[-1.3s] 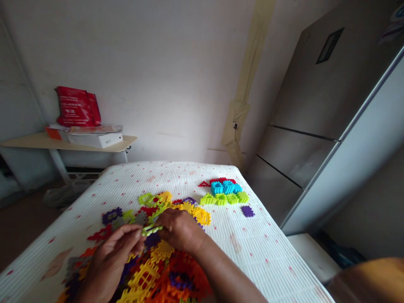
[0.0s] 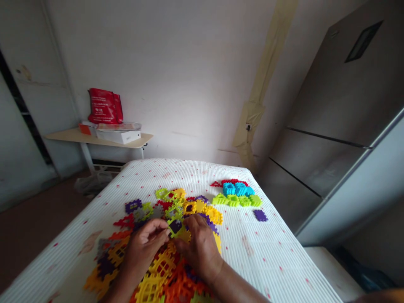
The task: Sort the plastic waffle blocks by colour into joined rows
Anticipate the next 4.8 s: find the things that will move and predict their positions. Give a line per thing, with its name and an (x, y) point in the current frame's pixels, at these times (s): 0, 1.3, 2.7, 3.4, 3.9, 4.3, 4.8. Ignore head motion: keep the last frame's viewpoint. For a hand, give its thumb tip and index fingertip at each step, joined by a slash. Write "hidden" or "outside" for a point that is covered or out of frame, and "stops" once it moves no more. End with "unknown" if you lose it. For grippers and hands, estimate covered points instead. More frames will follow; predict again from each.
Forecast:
lime green open-frame waffle block: (176, 228) (233, 199) hidden hidden hidden hidden hidden
lime green open-frame waffle block: hidden (177, 212) (177, 212) (177, 218) (175, 216) (181, 221) (187, 225)
left hand: (171, 230)/(168, 230) (170, 228)/(166, 220) (168, 210)/(168, 215) (170, 217)/(170, 221) (167, 215)/(168, 216) (168, 222)/(171, 225) (172, 225)/(178, 227)
right hand: (179, 242)/(180, 229) (234, 203)/(238, 201) (230, 201)/(228, 204) (229, 201)/(227, 206) (228, 202)/(226, 206) (206, 214)/(204, 213) (187, 242)/(187, 219)

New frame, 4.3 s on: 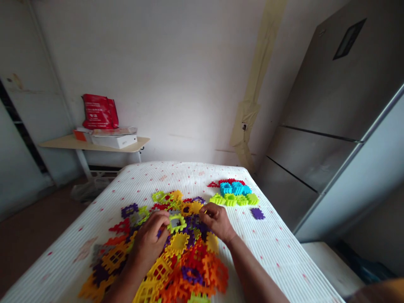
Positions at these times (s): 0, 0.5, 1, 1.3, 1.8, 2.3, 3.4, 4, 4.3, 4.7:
lime green open-frame waffle block: (176, 223) (181, 227) (235, 196) (233, 198) (233, 198) (231, 198) (231, 198) hidden hidden hidden
lime green waffle block: hidden hidden (167, 199) (167, 199) (167, 199) (167, 199) (167, 199) (166, 197) (171, 195) (184, 210)
left hand: (164, 225)/(167, 228) (167, 227)/(173, 229) (165, 222)/(168, 217) (164, 223)/(167, 218) (165, 223)/(167, 218) (164, 223)/(167, 219) (153, 207)/(157, 205) (171, 201)/(168, 197) (169, 202)/(170, 201) (177, 219)/(181, 215)
right hand: (201, 214)/(200, 214) (182, 244)/(182, 220) (236, 199)/(237, 187) (236, 203)/(234, 191) (239, 202)/(235, 191) (236, 203)/(233, 193) (233, 200)/(234, 189) (234, 192)/(234, 185) (227, 192)/(226, 188) (192, 210)/(192, 207)

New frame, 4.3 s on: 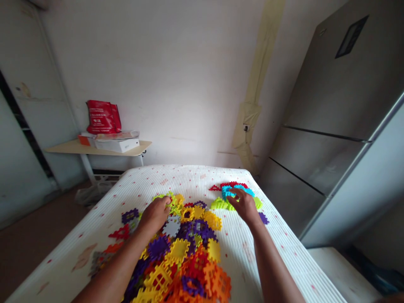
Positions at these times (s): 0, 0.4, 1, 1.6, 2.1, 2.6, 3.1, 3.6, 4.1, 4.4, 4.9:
lime green waffle block: (171, 199) (184, 215) (224, 191) (235, 202) (234, 201) (234, 201) (233, 201) (233, 201) (233, 201) (234, 201) hidden
left hand: (170, 206)/(171, 205) (178, 225)/(181, 221) (171, 234)/(171, 219) (165, 239)/(165, 225) (163, 239)/(164, 225) (164, 239)/(164, 225) (163, 238)/(164, 226) (163, 239)/(165, 226) (161, 237)/(163, 225) (153, 207)/(158, 203) unknown
right hand: (228, 196)/(227, 192) (193, 215)/(193, 213) (229, 194)/(229, 191) (241, 199)/(239, 198) (241, 201)/(240, 200) (232, 205)/(238, 197) (232, 205)/(238, 198) (232, 205)/(238, 198) (232, 205)/(238, 199) (234, 201)/(240, 194) (237, 193)/(241, 188)

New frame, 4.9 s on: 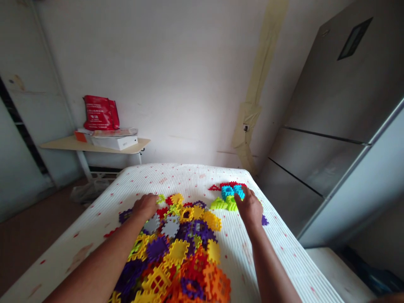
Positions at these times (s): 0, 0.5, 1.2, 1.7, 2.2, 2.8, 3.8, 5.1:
lime green window-pattern waffle block: hidden hidden (185, 214) (185, 212) (235, 198) (232, 201) hidden hidden
right hand: (238, 194)/(241, 189) (209, 205)/(208, 197) (185, 224)/(187, 210) (185, 222)/(191, 206) (235, 199)/(240, 197) (233, 203)/(237, 201) (222, 199)/(221, 195) (177, 241)/(182, 225)

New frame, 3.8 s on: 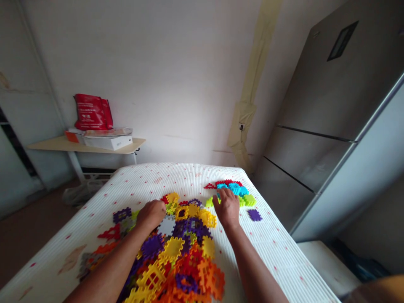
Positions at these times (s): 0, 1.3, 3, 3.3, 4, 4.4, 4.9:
lime green open-frame waffle block: hidden (171, 224) (262, 182) (252, 184) (228, 223) stops
left hand: (168, 209)/(163, 209) (162, 231)/(166, 231) unknown
right hand: (216, 196)/(216, 193) (171, 238)/(177, 223) (262, 188)/(267, 185) (253, 192)/(255, 187) (231, 201)/(236, 194) stops

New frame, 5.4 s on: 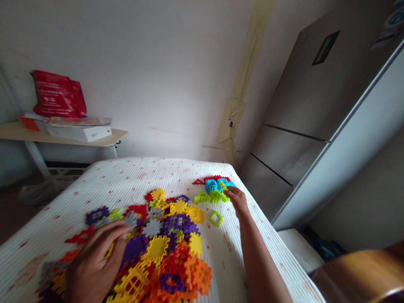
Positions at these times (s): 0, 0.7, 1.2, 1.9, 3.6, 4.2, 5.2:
lime green window-pattern waffle block: (223, 186) (229, 184) (230, 184) (219, 193) hidden hidden hidden
right hand: (225, 191)/(226, 187) (236, 187)/(228, 192) (236, 187)/(226, 189) (219, 196)/(223, 190) (235, 193)/(239, 189) (228, 200)/(231, 194) (225, 203)/(225, 201)

